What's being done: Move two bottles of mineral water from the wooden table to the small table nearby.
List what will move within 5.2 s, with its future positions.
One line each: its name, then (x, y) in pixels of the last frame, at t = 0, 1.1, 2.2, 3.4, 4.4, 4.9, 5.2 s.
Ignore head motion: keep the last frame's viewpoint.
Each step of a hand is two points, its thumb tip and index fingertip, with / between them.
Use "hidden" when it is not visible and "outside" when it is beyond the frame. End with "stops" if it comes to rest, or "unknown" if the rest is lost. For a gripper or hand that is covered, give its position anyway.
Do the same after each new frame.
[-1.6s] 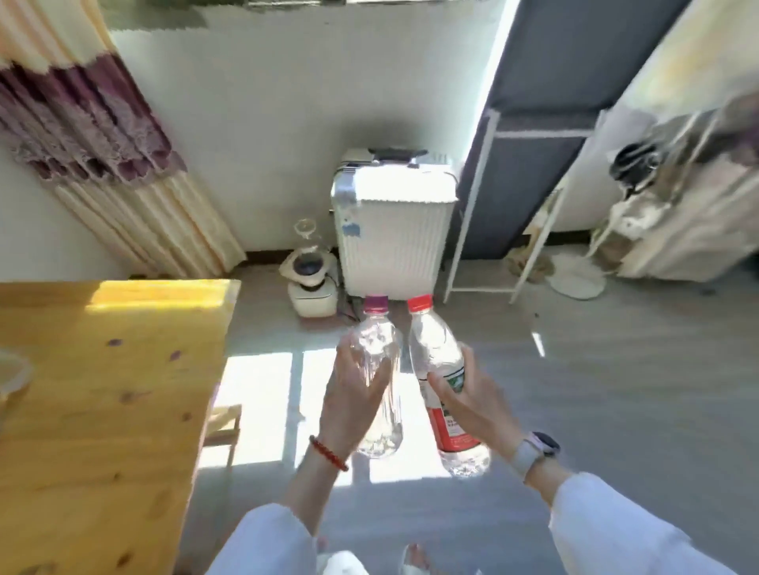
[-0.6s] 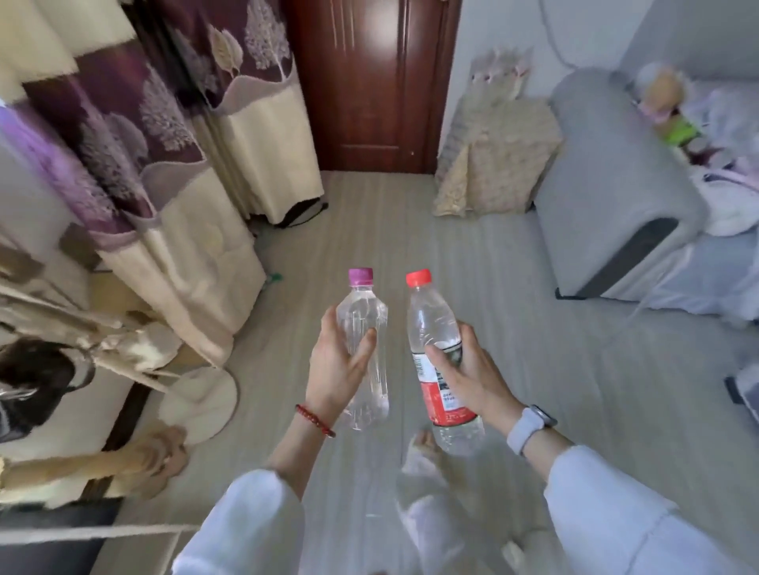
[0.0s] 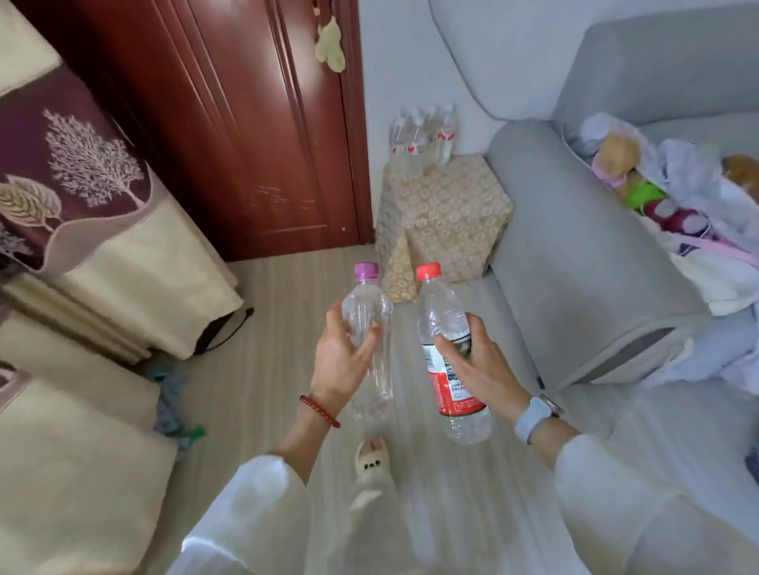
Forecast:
clear bottle with purple cap: (369, 341) (439, 146) (446, 144) (434, 134) hidden hidden hidden
water bottle with red cap: (451, 353) (471, 140) (468, 136) (450, 128) hidden hidden hidden
left hand: (376, 315)/(351, 297) (444, 146)/(428, 140) (446, 149)/(446, 139) (434, 140)/(433, 127) (305, 200)/(286, 198) outside unknown
right hand: (433, 331)/(448, 315) (462, 142)/(469, 132) (464, 137)/(467, 133) (448, 130)/(451, 121) (325, 180)/(320, 186) outside outside

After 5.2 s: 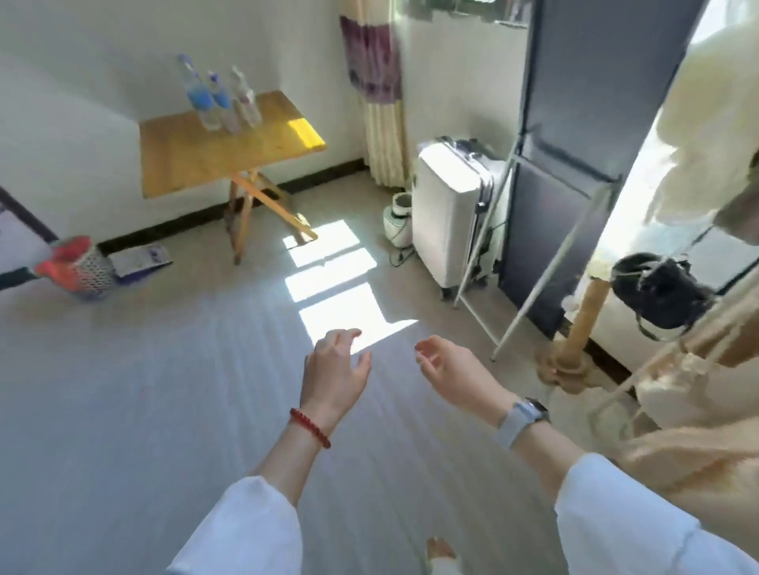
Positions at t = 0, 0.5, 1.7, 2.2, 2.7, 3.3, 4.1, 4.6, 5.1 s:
small water bottle with blue cap and blue label: (224, 103) (224, 103) (224, 103) (231, 103) (236, 106) (302, 153) (393, 381) outside hidden
white-capped water bottle with red label: (248, 102) (248, 102) (248, 102) (249, 98) (255, 101) (295, 152) (328, 402) outside hidden
left hand: (363, 347)/(357, 329) (201, 217)/(195, 212) (213, 97)/(199, 88) (234, 102)/(222, 94) (241, 102)/(234, 89) (302, 143)/(317, 132) (379, 374)/(425, 380) outside unknown
right hand: (417, 354)/(414, 347) (256, 203)/(256, 202) (239, 97)/(250, 89) (242, 98)/(255, 95) (249, 98)/(263, 95) (291, 141)/(316, 148) (336, 379)/(336, 427) outside unknown

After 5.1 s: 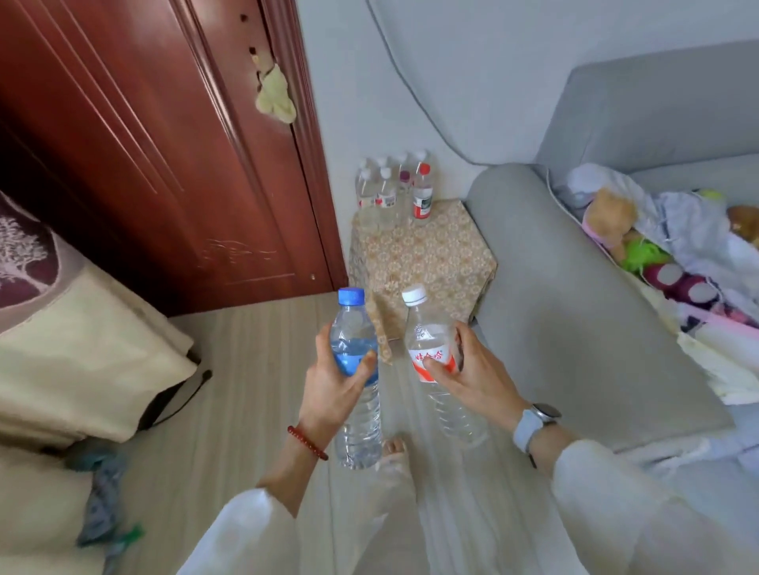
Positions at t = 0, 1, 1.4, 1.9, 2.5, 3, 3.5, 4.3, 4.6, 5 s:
small water bottle with blue cap and blue label: (356, 377) (371, 222) (374, 221) (371, 219) (372, 220) (372, 220) (372, 220) hidden hidden hidden
white-capped water bottle with red label: (438, 365) (403, 205) (394, 204) (392, 200) (390, 198) (390, 201) hidden hidden hidden hidden
left hand: (371, 359)/(341, 328) (382, 216)/(367, 203) (383, 217)/(367, 201) (378, 212)/(366, 199) (380, 210)/(366, 198) (361, 225)/(348, 223) (201, 394)/(177, 403) unknown
right hand: (423, 365)/(442, 330) (402, 216)/(403, 202) (393, 213)/(397, 196) (391, 210)/(391, 193) (386, 206)/(393, 189) (387, 222)/(390, 226) (239, 340)/(235, 345) unknown

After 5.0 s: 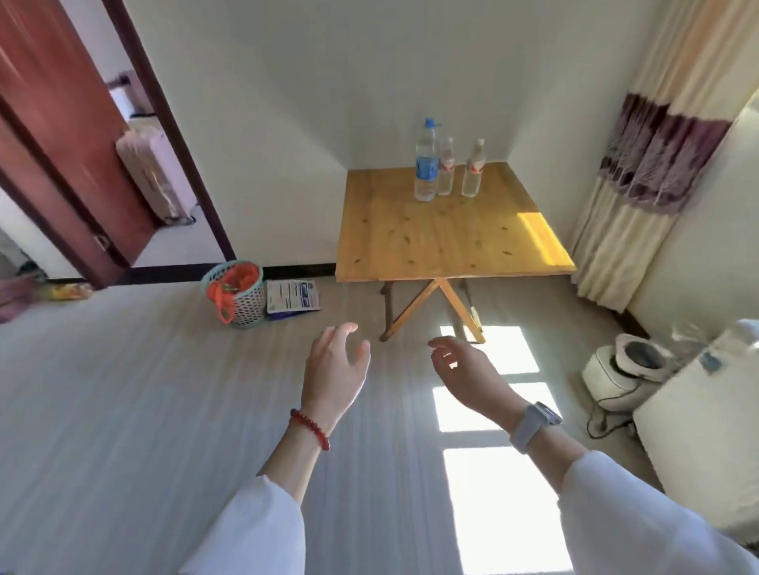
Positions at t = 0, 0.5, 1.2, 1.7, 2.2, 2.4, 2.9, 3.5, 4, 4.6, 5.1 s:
white-capped water bottle with red label: (446, 167) (446, 167) (446, 167) (445, 162) (462, 172) (465, 177) (454, 187) (493, 241) outside hidden hidden
white-capped water bottle with red label: (473, 170) (473, 170) (473, 170) (473, 168) (487, 167) (492, 171) (484, 200) (509, 251) outside hidden hidden
left hand: (364, 348)/(355, 333) (414, 201)/(410, 195) (454, 165)/(446, 153) (460, 160)/(444, 148) (478, 167)/(467, 154) (478, 173)/(471, 160) (469, 172)/(462, 168) (509, 208)/(525, 218) outside unknown
right hand: (435, 360)/(429, 350) (453, 214)/(451, 212) (476, 169)/(479, 170) (473, 152)/(482, 151) (486, 157)/(490, 152) (491, 159)/(494, 157) (489, 182)/(491, 176) (526, 209)/(537, 224) outside unknown

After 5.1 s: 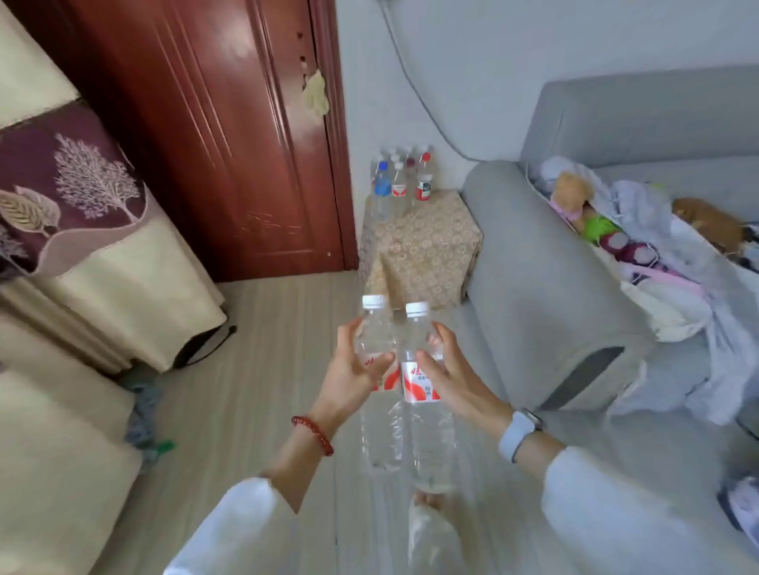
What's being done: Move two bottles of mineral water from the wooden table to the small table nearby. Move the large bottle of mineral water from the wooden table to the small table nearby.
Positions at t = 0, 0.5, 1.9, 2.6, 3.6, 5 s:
white-capped water bottle with red label: (378, 382) (399, 202) (421, 167) (415, 162) (416, 158) hidden
white-capped water bottle with red label: (426, 392) (440, 201) (434, 161) (429, 157) (430, 153) hidden
left hand: (391, 352)/(366, 317) (407, 202)/(393, 186) (422, 180)/(417, 173) (411, 172)/(415, 168) (415, 169)/(414, 159) outside
right hand: (416, 349)/(424, 319) (427, 203)/(433, 186) (435, 177)/(433, 171) (431, 171)/(428, 168) (430, 169)/(429, 161) outside

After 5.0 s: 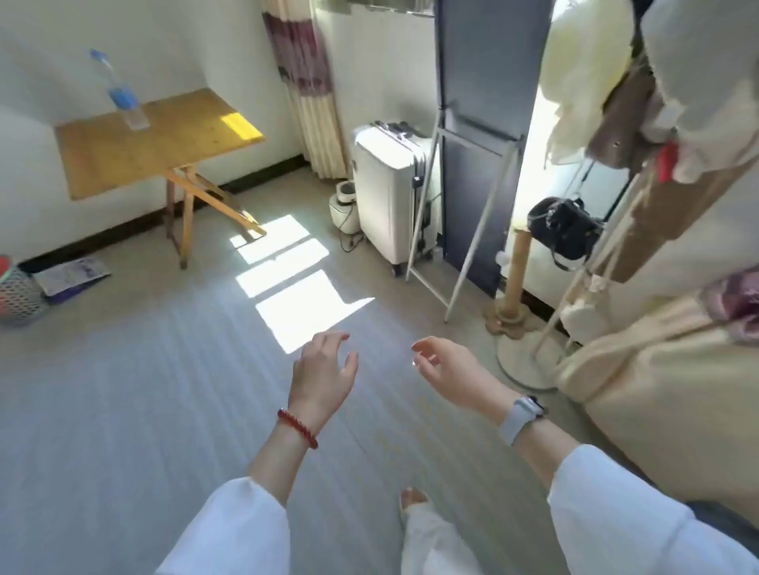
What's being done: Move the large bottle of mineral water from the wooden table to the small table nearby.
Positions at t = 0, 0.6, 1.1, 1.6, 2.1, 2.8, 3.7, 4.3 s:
large water bottle with blue handle: (121, 92) (121, 92) (121, 92) (121, 92) (120, 88) (128, 104) (210, 146) (303, 273)
left hand: (352, 351)/(345, 333) (112, 177)/(105, 173) (75, 111)/(68, 109) (81, 95)/(74, 94) (109, 81)/(108, 83) (116, 91)/(127, 101) (208, 131)/(230, 135) (313, 267)/(350, 277)
right hand: (416, 357)/(412, 349) (170, 168)/(169, 169) (128, 108)/(129, 107) (125, 86)/(125, 86) (121, 89)/(133, 88) (119, 101)/(140, 98) (199, 141)/(223, 137) (288, 252)/(305, 285)

